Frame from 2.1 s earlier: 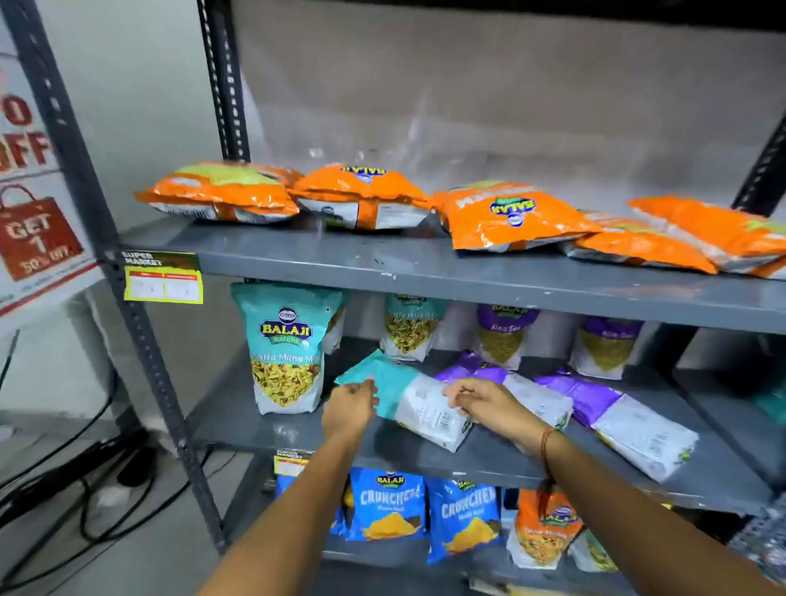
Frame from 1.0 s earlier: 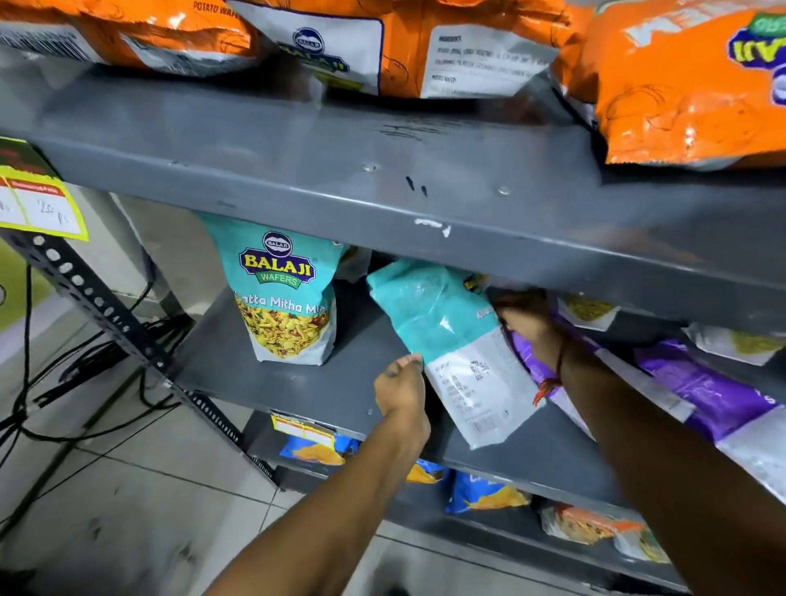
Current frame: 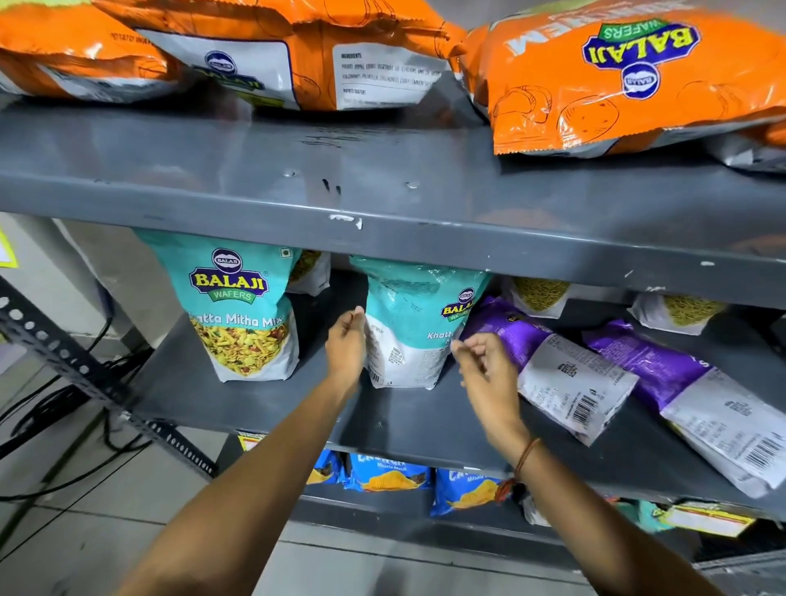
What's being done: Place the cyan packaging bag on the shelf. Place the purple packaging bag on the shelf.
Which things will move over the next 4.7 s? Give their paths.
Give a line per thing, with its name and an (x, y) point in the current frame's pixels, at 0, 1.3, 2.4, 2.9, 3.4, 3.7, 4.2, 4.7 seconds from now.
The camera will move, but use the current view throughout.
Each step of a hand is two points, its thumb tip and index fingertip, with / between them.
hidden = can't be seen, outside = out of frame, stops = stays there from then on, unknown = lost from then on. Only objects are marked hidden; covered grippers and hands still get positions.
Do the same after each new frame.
cyan Balaji snack pouch: (414, 322) (429, 331) stops
purple Aloo Sev pouch: (553, 367) (553, 367) (543, 371) (564, 361) (567, 351) (576, 349) (607, 363) (579, 359)
left hand: (361, 311)/(370, 319) (396, 364)/(392, 334) (522, 387)/(517, 397) (524, 362)/(529, 368) (514, 344)/(523, 346) (522, 358)/(521, 365) (605, 428)/(603, 413) (568, 384)/(534, 353)
right hand: (455, 344)/(464, 347) (462, 343)/(452, 332) (575, 348)/(569, 351) (613, 334)/(606, 333) (627, 366)/(622, 362) (626, 380)/(638, 373) (603, 406)/(616, 377) (620, 376)/(605, 373)

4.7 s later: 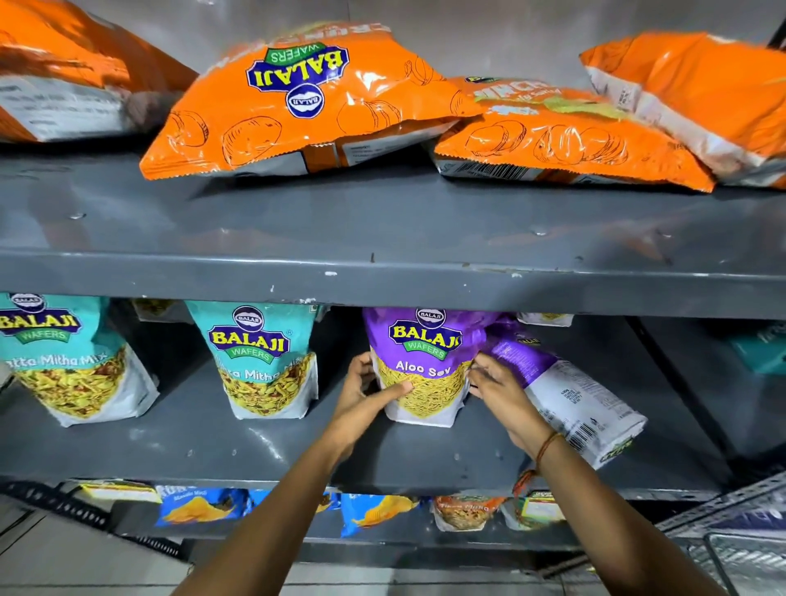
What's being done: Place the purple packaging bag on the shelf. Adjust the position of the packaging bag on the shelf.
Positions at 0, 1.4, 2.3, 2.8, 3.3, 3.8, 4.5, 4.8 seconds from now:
purple Aloo Sev pouch: (565, 393) (544, 389) (601, 358) (639, 364) (601, 358) (603, 363) (616, 367) (616, 367)
left hand: (411, 391)/(387, 362) (527, 399)/(537, 420) (563, 366)/(551, 378) (612, 398)/(605, 383) (593, 383)/(573, 352) (601, 405)/(563, 376) (421, 410)/(354, 373) (419, 413)/(394, 368)
right hand: (465, 376)/(454, 375) (600, 383)/(595, 384) (648, 391)/(656, 385) (650, 392)/(646, 373) (637, 384)/(638, 360) (637, 410)/(625, 369) (464, 407)/(494, 346) (435, 419)/(443, 380)

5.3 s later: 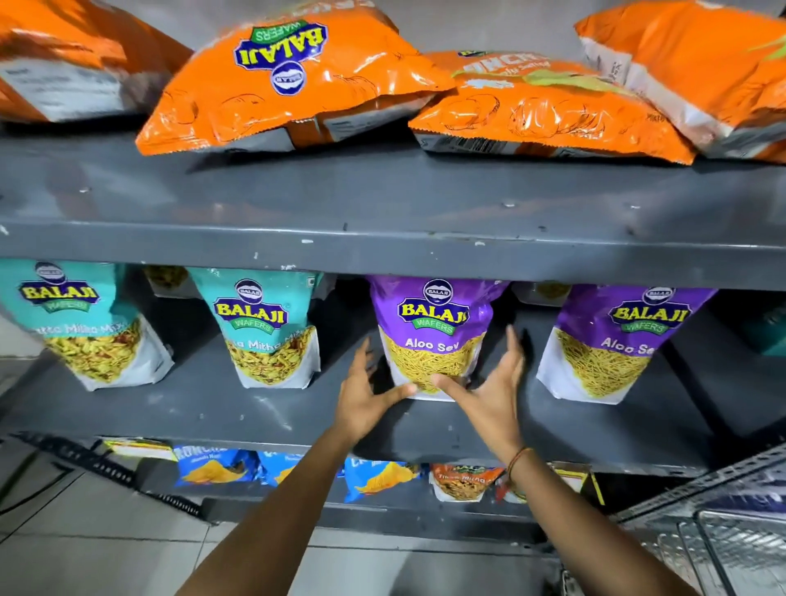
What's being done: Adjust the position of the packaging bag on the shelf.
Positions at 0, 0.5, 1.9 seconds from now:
purple Aloo Sev pouch: (432, 334) (460, 346) (460, 346)
cyan Balaji snack pouch: (79, 323) (79, 323) (109, 329)
left hand: (420, 388)/(375, 340) (262, 380)/(212, 341) (69, 378)/(75, 349)
right hand: (433, 377)/(498, 329) (288, 387)/(313, 338) (91, 382)/(124, 352)

